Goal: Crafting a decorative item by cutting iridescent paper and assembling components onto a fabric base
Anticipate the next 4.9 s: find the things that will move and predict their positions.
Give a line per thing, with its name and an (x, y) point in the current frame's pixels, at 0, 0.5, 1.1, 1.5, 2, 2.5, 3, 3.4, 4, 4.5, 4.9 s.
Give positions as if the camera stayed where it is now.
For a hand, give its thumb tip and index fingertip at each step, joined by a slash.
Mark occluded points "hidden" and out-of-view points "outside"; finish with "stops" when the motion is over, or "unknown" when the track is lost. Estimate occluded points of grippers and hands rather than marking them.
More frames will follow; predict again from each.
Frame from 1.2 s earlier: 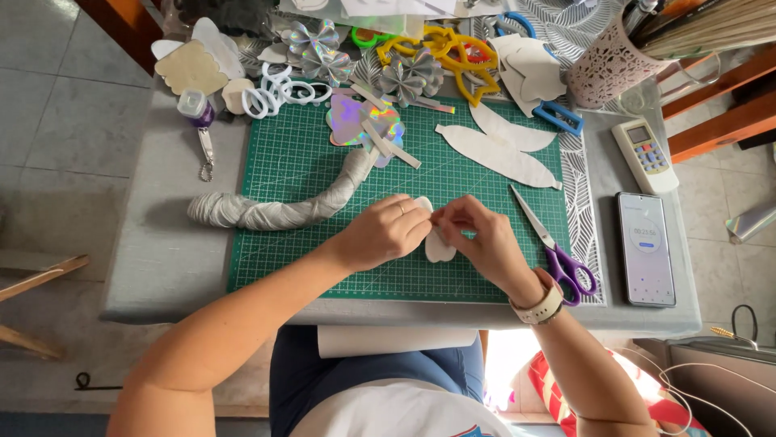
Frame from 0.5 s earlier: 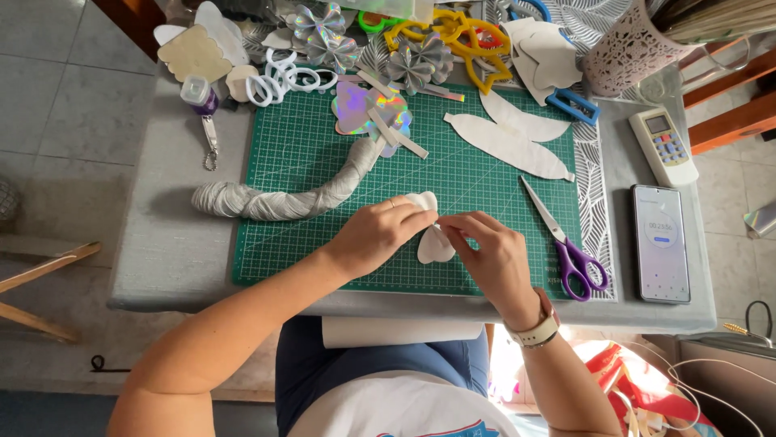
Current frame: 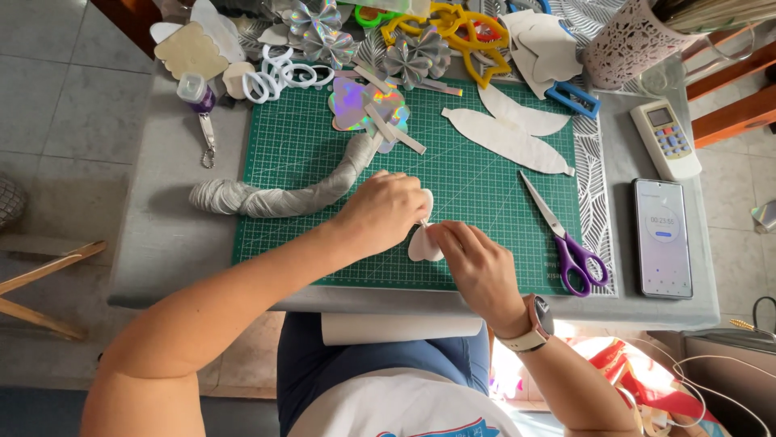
left hand: (422, 208)/(411, 219) (430, 214)/(431, 223) (429, 216)/(432, 210) (427, 211)/(428, 208) (419, 212)/(420, 208) (421, 209)/(418, 208) (420, 208)/(424, 207) (423, 208)/(426, 209) (411, 209)/(406, 213) (416, 212)/(414, 213) (429, 220)/(431, 216)
right hand: (443, 233)/(436, 235) (438, 232)/(436, 235) (441, 201)/(439, 201) (423, 225)/(438, 203) (428, 219)/(432, 207) (430, 218)/(431, 214) (435, 210)/(435, 207) (427, 219)/(437, 215) (442, 218)/(449, 220) (428, 234)/(432, 235) (439, 228)/(434, 220)

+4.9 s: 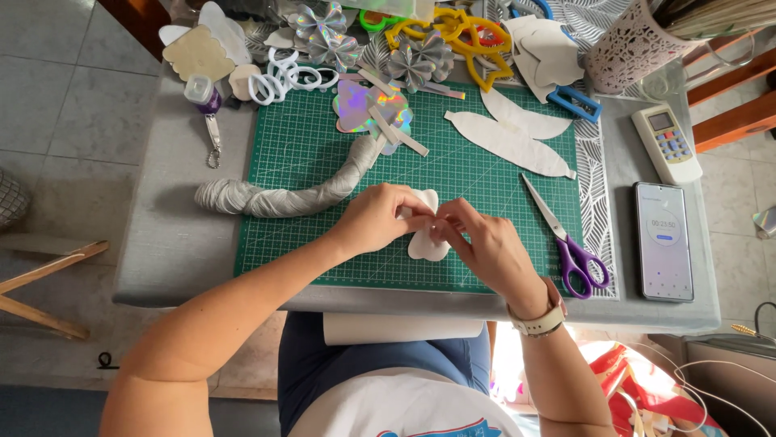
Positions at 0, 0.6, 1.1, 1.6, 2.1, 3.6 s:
right hand: (442, 229)/(437, 221) (434, 226)/(445, 208) (435, 220)/(437, 213) (438, 221)/(439, 216) (443, 213)/(441, 209) (445, 232)/(450, 231)

